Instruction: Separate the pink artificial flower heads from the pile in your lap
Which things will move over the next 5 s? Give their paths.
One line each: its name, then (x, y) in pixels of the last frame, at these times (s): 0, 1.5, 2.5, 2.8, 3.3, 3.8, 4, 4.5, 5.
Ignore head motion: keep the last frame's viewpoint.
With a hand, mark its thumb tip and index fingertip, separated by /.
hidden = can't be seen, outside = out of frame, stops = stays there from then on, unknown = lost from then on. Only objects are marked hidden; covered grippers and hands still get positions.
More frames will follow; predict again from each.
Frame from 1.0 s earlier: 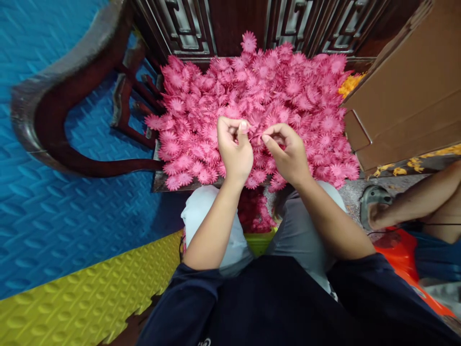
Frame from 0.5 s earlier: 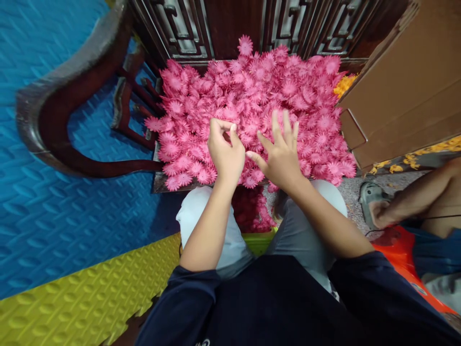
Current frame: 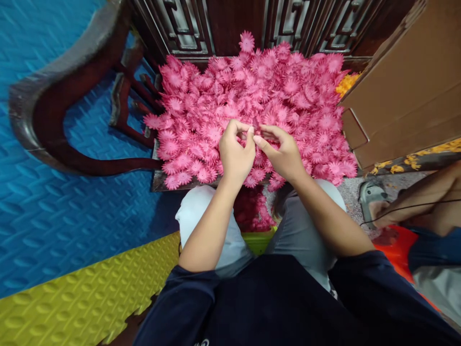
pink artificial flower head: (255, 131) (271, 129) (266, 129) (266, 128) (271, 129) (260, 132) (262, 129) stops
left hand: (251, 126)/(247, 132) (283, 136)/(268, 136) (261, 137)/(265, 124) (259, 135)/(261, 129) (263, 135)/(264, 139) (252, 132)/(252, 134) (256, 132)/(256, 136) (267, 134)/(263, 133) (261, 130)/(258, 135)
right hand: (253, 139)/(254, 131) (269, 132)/(278, 133) (265, 130)/(272, 140) (264, 129)/(265, 134) (270, 127)/(274, 146) (293, 107)/(276, 125) (264, 129)/(264, 134) stops

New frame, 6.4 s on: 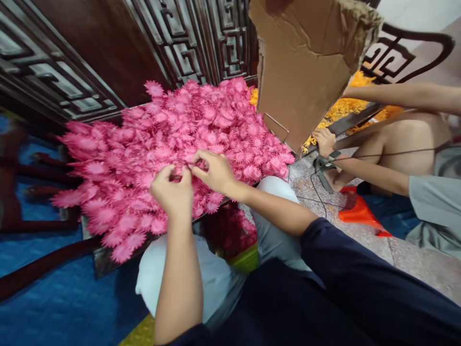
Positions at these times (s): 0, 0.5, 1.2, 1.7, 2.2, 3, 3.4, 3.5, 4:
pink artificial flower head: (187, 163) (189, 162) (209, 147) (186, 157) (185, 156) (181, 154) (180, 153) (181, 155) (187, 162)
left hand: (185, 165)/(182, 169) (182, 165)/(183, 170) (99, 172)/(99, 177) (165, 164)/(148, 153) (178, 161)/(178, 155) (184, 158)/(185, 157) (186, 160)/(184, 159) (185, 160)/(184, 160) (180, 161)/(184, 165)
right hand: (188, 165)/(192, 167) (191, 159)/(196, 163) (212, 141)/(219, 145) (197, 156)/(198, 157) (188, 158)/(194, 159) (182, 160)/(189, 158) (182, 160)/(188, 160) (181, 161)/(188, 160) (181, 154)/(191, 160)

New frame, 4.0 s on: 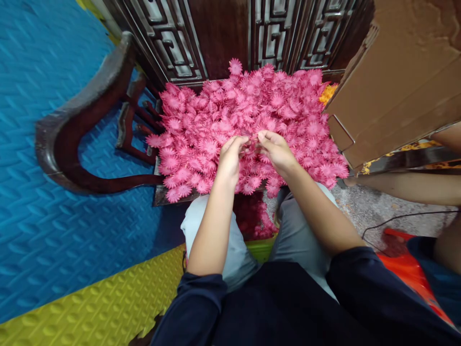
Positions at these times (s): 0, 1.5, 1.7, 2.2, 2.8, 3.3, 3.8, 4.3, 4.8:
pink artificial flower head: (253, 140) (256, 136) (258, 135) (253, 137) (250, 138) (244, 137) (248, 133) (262, 142) (263, 144)
left hand: (245, 138)/(248, 141) (247, 132)/(250, 137) (257, 134)/(253, 134) (249, 139)/(247, 130) (245, 135)/(237, 131) (242, 134)/(234, 131) (242, 132)/(236, 126) (223, 131)/(204, 121) (265, 152)/(263, 149)
right hand: (254, 131)/(257, 139) (253, 137)/(256, 139) (254, 136)/(258, 141) (250, 142)/(255, 149) (252, 143)/(255, 141) (243, 140)/(247, 142) (249, 139)/(255, 144) (268, 136)/(263, 140) (263, 136)/(266, 142)

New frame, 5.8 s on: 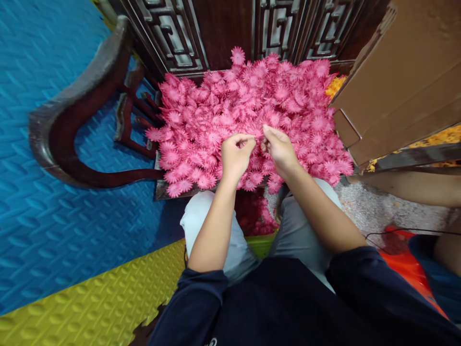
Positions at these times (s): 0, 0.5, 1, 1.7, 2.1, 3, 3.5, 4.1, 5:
pink artificial flower head: (258, 132) (258, 128) (258, 132) (256, 133) (257, 131) (261, 132) (251, 133) (267, 128) (258, 136)
left hand: (253, 141)/(258, 139) (252, 137)/(257, 138) (257, 139)/(260, 140) (256, 140)/(257, 140) (256, 135)/(256, 136) (259, 137)/(258, 137) (246, 134)/(246, 136) (188, 128)/(192, 128) (256, 138)/(256, 138)
right hand: (262, 119)/(263, 137) (262, 120)/(260, 130) (256, 125)/(259, 135) (259, 123)/(259, 134) (258, 123)/(257, 133) (264, 121)/(259, 132) (252, 133)/(254, 135) (272, 134)/(272, 133) (256, 135)/(258, 138)

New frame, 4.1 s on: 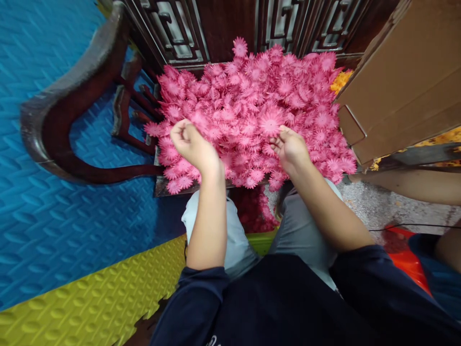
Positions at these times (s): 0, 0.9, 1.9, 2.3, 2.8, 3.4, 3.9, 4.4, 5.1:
pink artificial flower head: (270, 124) (260, 132) (258, 131) (258, 124) (269, 122) (264, 129) stops
left hand: (188, 123)/(192, 122) (258, 135)/(258, 135) (254, 131)/(255, 136) (233, 120)/(234, 126) (254, 129)/(253, 130) (223, 110)/(221, 114) (261, 129)/(261, 130) (262, 131)/(263, 134) (261, 129)/(265, 135)
right hand: (275, 130)/(275, 130) (259, 131)/(260, 134) (258, 129)/(262, 134) (261, 126)/(265, 133) (277, 127)/(278, 129) (268, 126)/(268, 125) (265, 130)/(265, 126) (264, 133)/(265, 131) (269, 132)/(270, 131)

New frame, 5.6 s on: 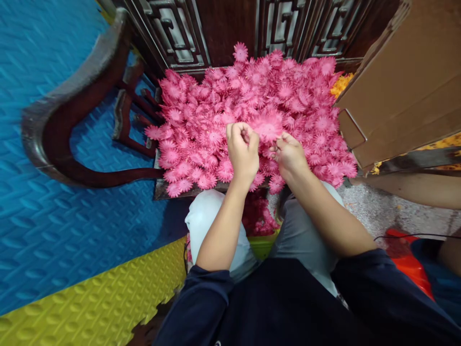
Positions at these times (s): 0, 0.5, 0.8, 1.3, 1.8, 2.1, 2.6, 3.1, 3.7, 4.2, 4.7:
pink artificial flower head: (268, 127) (268, 122) (266, 132) (267, 132) (260, 134) (303, 120) (245, 129) (249, 131) stops
pink artificial flower layer: hidden hidden hidden hidden (245, 121) (182, 113) hidden hidden hidden hidden hidden
left hand: (253, 127)/(253, 135) (258, 124)/(258, 131) (259, 129)/(260, 136) (269, 133)/(260, 136) (248, 121)/(242, 132) (184, 117)/(198, 128) (250, 131)/(241, 141) (246, 125)/(243, 136) (253, 125)/(246, 137) (249, 124)/(244, 136) (254, 131)/(251, 131)
right hand: (272, 135)/(275, 136) (278, 123)/(276, 131) (265, 128)/(267, 134) (260, 135)/(266, 137) (256, 133)/(264, 137) (291, 114)/(296, 126) (254, 125)/(255, 129) (253, 132)/(256, 135) (255, 130)/(257, 136) (252, 131)/(256, 133) (252, 131)/(253, 135)

